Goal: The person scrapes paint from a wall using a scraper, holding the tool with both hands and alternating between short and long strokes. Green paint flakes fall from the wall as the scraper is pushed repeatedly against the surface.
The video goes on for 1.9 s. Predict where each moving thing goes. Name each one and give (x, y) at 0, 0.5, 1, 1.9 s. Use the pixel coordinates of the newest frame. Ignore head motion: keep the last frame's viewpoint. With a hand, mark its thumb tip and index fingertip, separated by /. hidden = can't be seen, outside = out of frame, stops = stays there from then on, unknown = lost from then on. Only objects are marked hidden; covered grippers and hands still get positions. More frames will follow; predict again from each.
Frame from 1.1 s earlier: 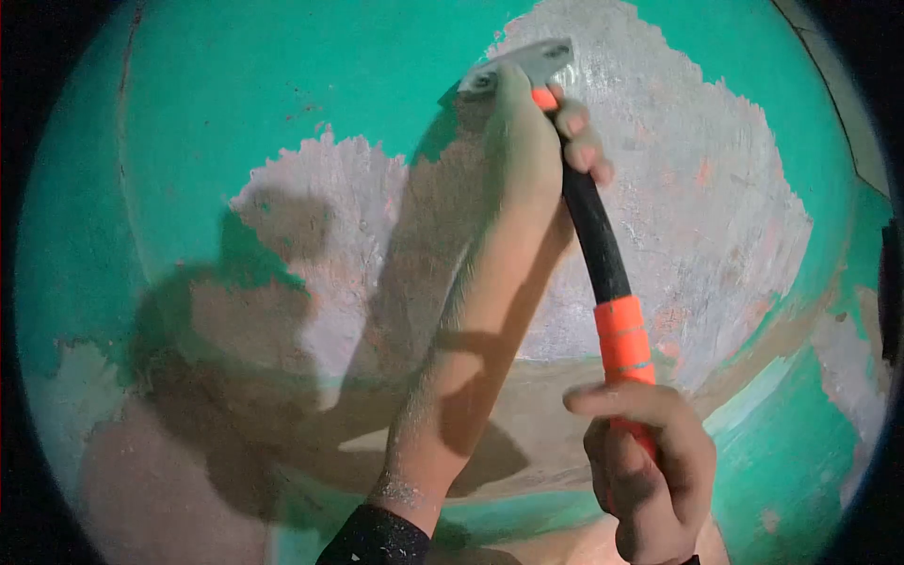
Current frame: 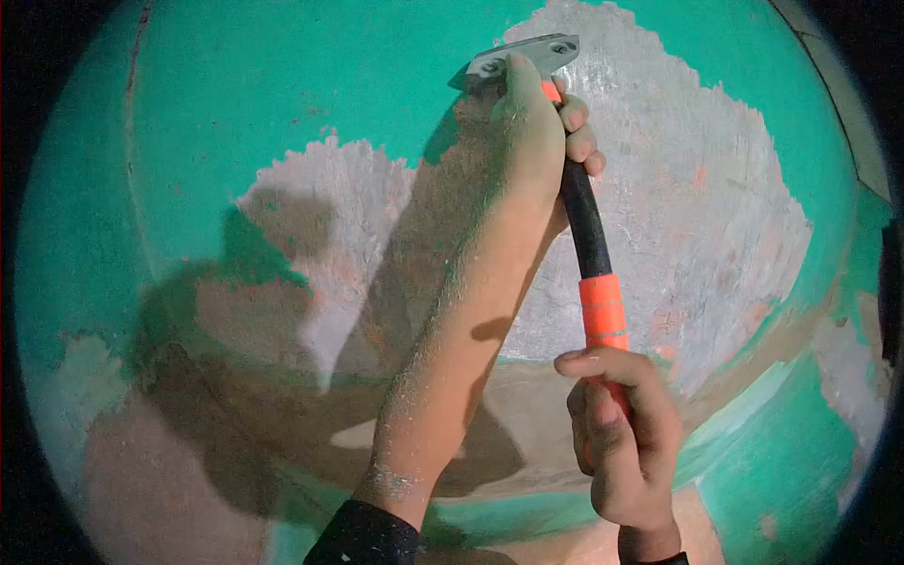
orange and black long-handled scraper: (589, 237) (607, 246) (617, 246) (632, 196)
left hand: (503, 54)/(559, 87) (508, 74)/(559, 106) (515, 69)/(566, 98) (543, 44)/(580, 72)
right hand: (609, 409)/(574, 384) (649, 426)/(614, 393) (689, 431)/(617, 370) (676, 368)/(639, 328)

